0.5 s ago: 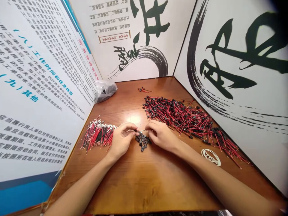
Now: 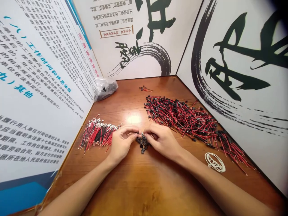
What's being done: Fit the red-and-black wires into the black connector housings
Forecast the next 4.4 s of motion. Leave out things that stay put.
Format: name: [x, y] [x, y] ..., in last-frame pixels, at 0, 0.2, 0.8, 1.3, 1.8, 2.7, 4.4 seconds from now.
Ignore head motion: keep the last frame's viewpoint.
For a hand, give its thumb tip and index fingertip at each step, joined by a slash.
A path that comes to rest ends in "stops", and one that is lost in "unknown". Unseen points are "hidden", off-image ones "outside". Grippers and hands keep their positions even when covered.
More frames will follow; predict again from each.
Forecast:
thin black wire: [145, 134] [146, 134] [147, 135] [147, 136] [145, 137] [145, 130] [90, 96]
small black connector housing: [138, 133] [139, 134] [140, 134] [142, 133] [141, 134] [132, 129] [69, 106]
left hand: [140, 134]/[139, 132] [140, 135]/[138, 132] [141, 135]/[139, 133] [142, 137]/[142, 136] [142, 138]/[140, 132] [135, 132]/[125, 134] [75, 107]/[63, 115]
right hand: [146, 133]/[144, 138] [145, 134]/[144, 138] [146, 135]/[144, 139] [146, 135]/[144, 139] [146, 137]/[145, 139] [153, 124]/[155, 138] unknown

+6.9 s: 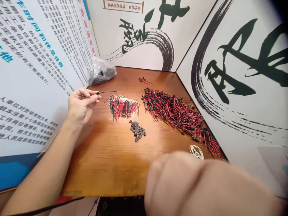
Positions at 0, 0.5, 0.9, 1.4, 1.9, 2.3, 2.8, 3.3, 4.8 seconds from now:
thin black wire: [108, 92] [114, 98] [116, 99] hidden hidden hidden hidden hidden [150, 139]
small black connector housing: [98, 94] [104, 98] [107, 99] [116, 108] [124, 116] [129, 121] [131, 124] [135, 124] [138, 131]
thin red wire: hidden hidden hidden [136, 111] [138, 112] [140, 126] [142, 128] [143, 126] [150, 136]
left hand: [99, 98]/[88, 99] [105, 102]/[96, 101] [107, 103]/[97, 102] [117, 111]/[109, 112] [126, 120]/[121, 118] [130, 122]/[127, 122] [133, 124]/[130, 124] [136, 126]/[128, 122] [139, 133]/[131, 130]

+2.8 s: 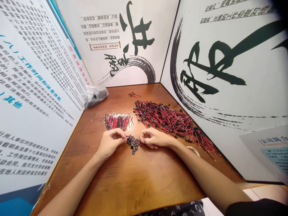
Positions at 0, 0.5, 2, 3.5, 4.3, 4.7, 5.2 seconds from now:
small black connector housing: [127, 138] [130, 138] [132, 144] [134, 146] hidden hidden hidden
thin red wire: [139, 140] [137, 138] [142, 147] [149, 147] hidden hidden hidden
left hand: [129, 138]/[125, 139] [130, 139]/[124, 137] [133, 146]/[127, 144] [135, 147]/[128, 147] [134, 142]/[130, 141] [118, 133]/[120, 133] [119, 132]/[118, 133]
right hand: [144, 143]/[143, 142] [131, 141]/[133, 138] [139, 145]/[135, 147] [135, 150]/[136, 150] [143, 135]/[143, 136] [141, 142]/[141, 144] [142, 142]/[142, 144]

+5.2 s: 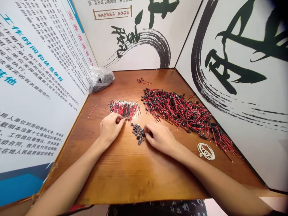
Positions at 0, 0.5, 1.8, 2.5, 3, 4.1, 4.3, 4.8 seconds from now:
left hand: [123, 120]/[122, 121] [124, 121]/[124, 126] [140, 142]/[135, 142] [140, 140]/[134, 143] [138, 137]/[133, 140] [136, 141]/[136, 142] [137, 142]/[134, 143] [137, 142]/[133, 144]
right hand: [148, 133]/[147, 135] [148, 127]/[145, 126] [152, 122]/[149, 124] [153, 122]/[149, 125] [152, 123]/[149, 125] [141, 138]/[141, 139] stops

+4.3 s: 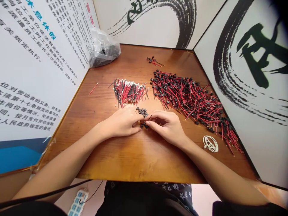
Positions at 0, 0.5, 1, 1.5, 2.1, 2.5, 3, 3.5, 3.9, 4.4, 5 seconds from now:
thin black wire: [149, 118] [150, 118] [150, 121] [150, 121] [149, 121] [150, 122] [152, 118] [154, 117] [156, 117] [157, 118] [160, 120]
small black connector housing: [142, 124] [143, 125] [142, 125] [143, 125] [142, 125] [142, 125] [144, 121] [146, 120] [147, 120] [148, 120] [151, 121]
left hand: [140, 125]/[137, 127] [141, 126]/[136, 127] [141, 126]/[137, 127] [140, 125]/[136, 127] [140, 125]/[137, 127] [140, 126]/[137, 127] [141, 121]/[143, 123] [145, 121]/[149, 121] [146, 120]/[150, 121] [147, 119]/[152, 118] [151, 123]/[153, 121]
right hand: [147, 122]/[146, 123] [145, 122]/[146, 123] [145, 122]/[146, 125] [146, 123]/[145, 125] [146, 123]/[145, 125] [146, 124]/[146, 126] [151, 120]/[151, 121] [158, 118]/[158, 119] [160, 119]/[161, 119] [162, 117]/[162, 119] [164, 120]/[165, 122]

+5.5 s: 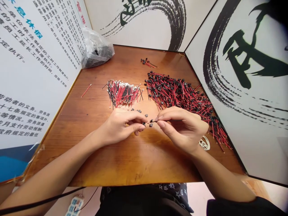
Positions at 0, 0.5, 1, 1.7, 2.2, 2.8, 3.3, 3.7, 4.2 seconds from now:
thin black wire: [155, 121] [149, 127] [151, 122] [150, 130] [147, 132] [153, 126] [153, 123] [151, 123] [156, 124]
small black connector housing: [144, 124] [143, 132] [144, 135] [142, 136] [143, 136] [144, 132] [144, 132] [145, 133] [147, 127]
left hand: [146, 127]/[148, 125] [143, 135]/[143, 135] [143, 138]/[141, 136] [140, 138]/[139, 136] [139, 136]/[138, 138] [143, 133]/[143, 135] [142, 133]/[143, 135] [141, 133]/[142, 136] [143, 130]/[144, 132]
right hand: [158, 122]/[159, 124] [150, 128]/[151, 129] [153, 122]/[152, 124] [151, 130]/[151, 133] [148, 133]/[148, 137] [153, 127]/[152, 131] [151, 124]/[152, 127] [149, 126]/[149, 128] [162, 126]/[160, 127]

